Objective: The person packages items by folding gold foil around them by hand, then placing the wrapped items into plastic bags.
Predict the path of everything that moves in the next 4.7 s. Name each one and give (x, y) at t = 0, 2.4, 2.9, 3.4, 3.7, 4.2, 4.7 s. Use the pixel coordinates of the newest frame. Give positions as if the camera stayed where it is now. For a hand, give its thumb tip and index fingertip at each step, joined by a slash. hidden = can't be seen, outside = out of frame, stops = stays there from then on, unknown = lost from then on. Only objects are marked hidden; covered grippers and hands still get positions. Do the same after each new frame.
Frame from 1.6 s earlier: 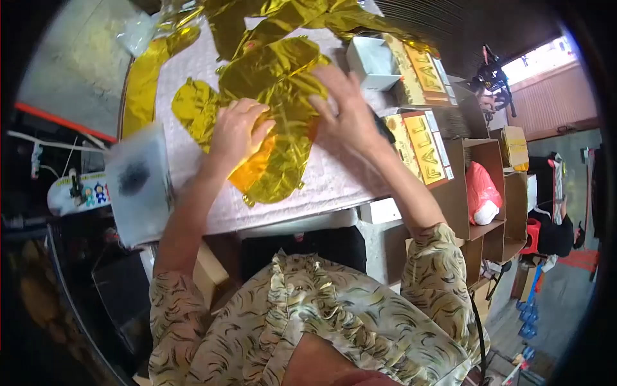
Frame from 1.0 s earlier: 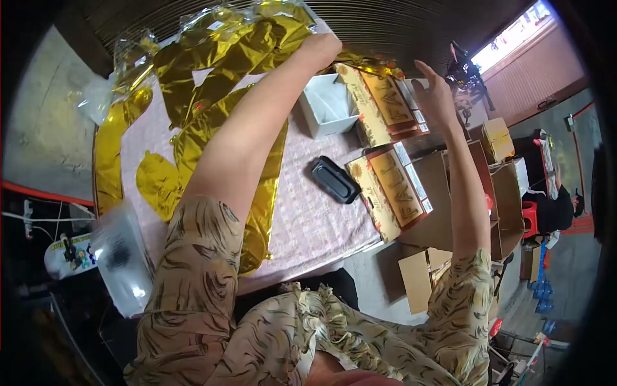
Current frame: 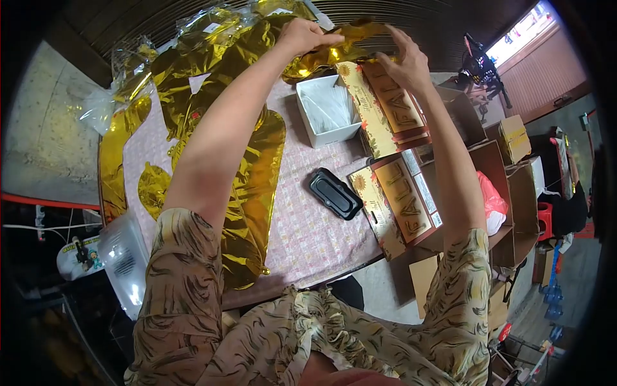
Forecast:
gold foil balloon with narrow tab: (333, 46) (29, 133) (92, 236) (192, 309) (166, 227) (210, 215) (195, 236)

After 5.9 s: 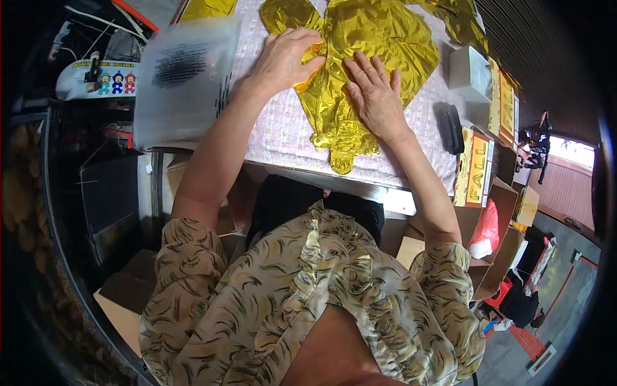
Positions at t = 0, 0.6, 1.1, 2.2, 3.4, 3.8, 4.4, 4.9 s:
gold foil balloon with narrow tab: (362, 68) (362, 70) (362, 71) (364, 68) (376, 68) (377, 69) (363, 64) (363, 61)
left hand: (320, 57)/(317, 38) (318, 51)/(319, 40) (317, 49)/(322, 37) (317, 49)/(328, 40) (327, 44)/(330, 29) (328, 45)/(333, 34) (327, 47)/(330, 36) (316, 39)/(318, 31)

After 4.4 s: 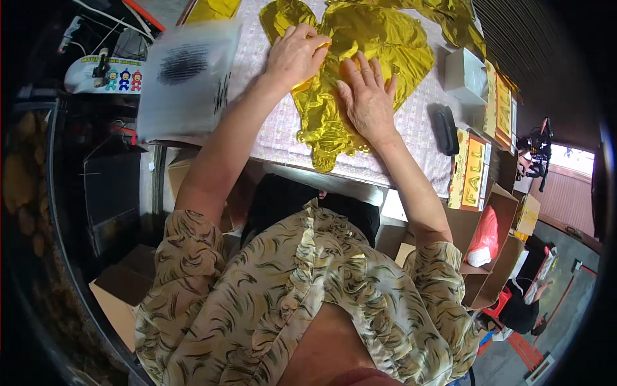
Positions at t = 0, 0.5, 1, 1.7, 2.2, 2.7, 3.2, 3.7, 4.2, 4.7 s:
gold foil letter balloon with two lobes: (287, 17) (287, 17) (287, 17) (287, 17) (287, 17) (287, 17) (301, 57) (332, 53) (341, 49) (342, 55)
left hand: (324, 50)/(327, 40) (314, 43)/(316, 36) (315, 43)/(321, 33) (319, 9)/(307, 2) (332, 17)/(305, 2) (292, 16)/(268, 9) (287, 42)/(257, 29) (318, 33)/(320, 26) (324, 36)/(327, 28) (323, 42)/(328, 32)

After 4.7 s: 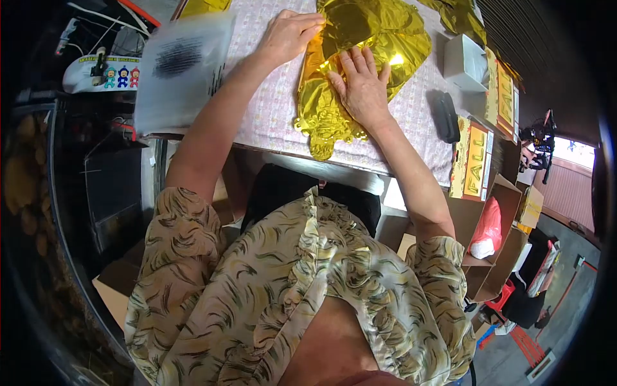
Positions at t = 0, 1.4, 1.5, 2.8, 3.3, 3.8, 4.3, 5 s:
gold foil letter balloon with two lobes: (335, 41) (337, 57) (339, 57) (339, 67) stops
gold foil balloon with narrow tab: (359, 60) (353, 69) (355, 69) (363, 65) (363, 65) (363, 65) (363, 65) (363, 79)
left hand: (316, 29)/(321, 20) (326, 53)/(326, 23) (326, 52)/(326, 23) outside (367, 45)/(381, 28) (366, 49)/(379, 30) (367, 50)/(382, 34) (370, 52)/(381, 25)
right hand: (330, 76)/(344, 52) (314, 127)/(291, 106) (313, 130)/(289, 110) unknown

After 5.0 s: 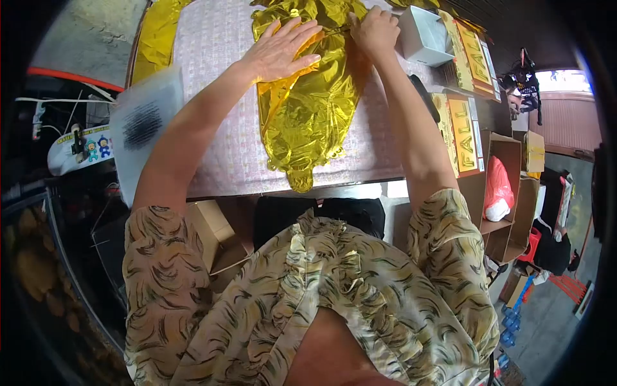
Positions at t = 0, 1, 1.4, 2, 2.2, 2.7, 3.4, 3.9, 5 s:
gold foil balloon with narrow tab: (313, 92) (316, 85) (311, 85) (304, 84) (303, 82) (310, 84) (312, 83) (305, 88) (303, 94)
left hand: (316, 58)/(318, 26) (308, 42)/(314, 30) (309, 44)/(315, 31) (308, 43)/(314, 29) (306, 43)/(313, 28) (307, 43)/(313, 26) (308, 45)/(311, 25) (307, 43)/(309, 27) (307, 43)/(306, 35)
right hand: (345, 17)/(372, 11) outside outside (354, 21)/(358, 19) (343, 46)/(350, 39) (347, 10)/(366, 14) outside outside (340, 22)/(334, 5)

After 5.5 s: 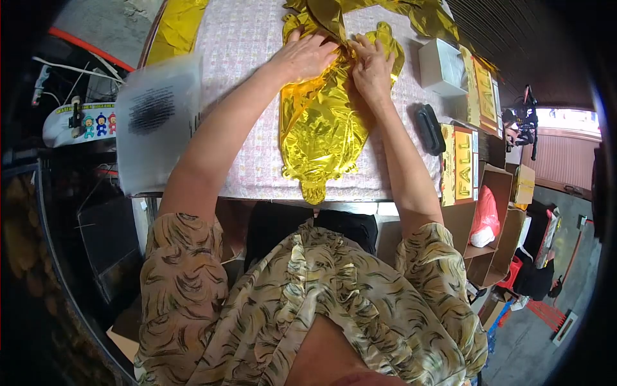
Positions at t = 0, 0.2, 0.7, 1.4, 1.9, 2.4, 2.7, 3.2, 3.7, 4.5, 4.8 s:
gold foil letter balloon with two lobes: (310, 100) (310, 100) (310, 100) (310, 100) (310, 100) (310, 100) (310, 100) (310, 100) (310, 100) (343, 95) (349, 94)
gold foil balloon with narrow tab: (326, 108) (325, 109) (325, 109) (322, 108) (319, 103) (319, 105) (317, 108) (316, 118) (318, 109) stops
left hand: (334, 56)/(333, 43) (333, 57)/(332, 46) (335, 55)/(328, 38) (321, 44)/(314, 41) (341, 37)/(346, 34) (335, 33)/(336, 13) (338, 34)/(343, 24) (333, 46)/(342, 33) (335, 42)/(340, 34) (333, 42)/(341, 32) (336, 46)/(343, 34)
right hand: (359, 59)/(348, 42) (357, 59)/(347, 42) (355, 58)/(347, 42) (349, 60)/(342, 43) (346, 58)/(341, 45) (346, 58)/(342, 43) (349, 57)/(342, 42) (302, 103)/(288, 76) (315, 191)/(285, 165) (378, 56)/(401, 57) (383, 37)/(390, 43)

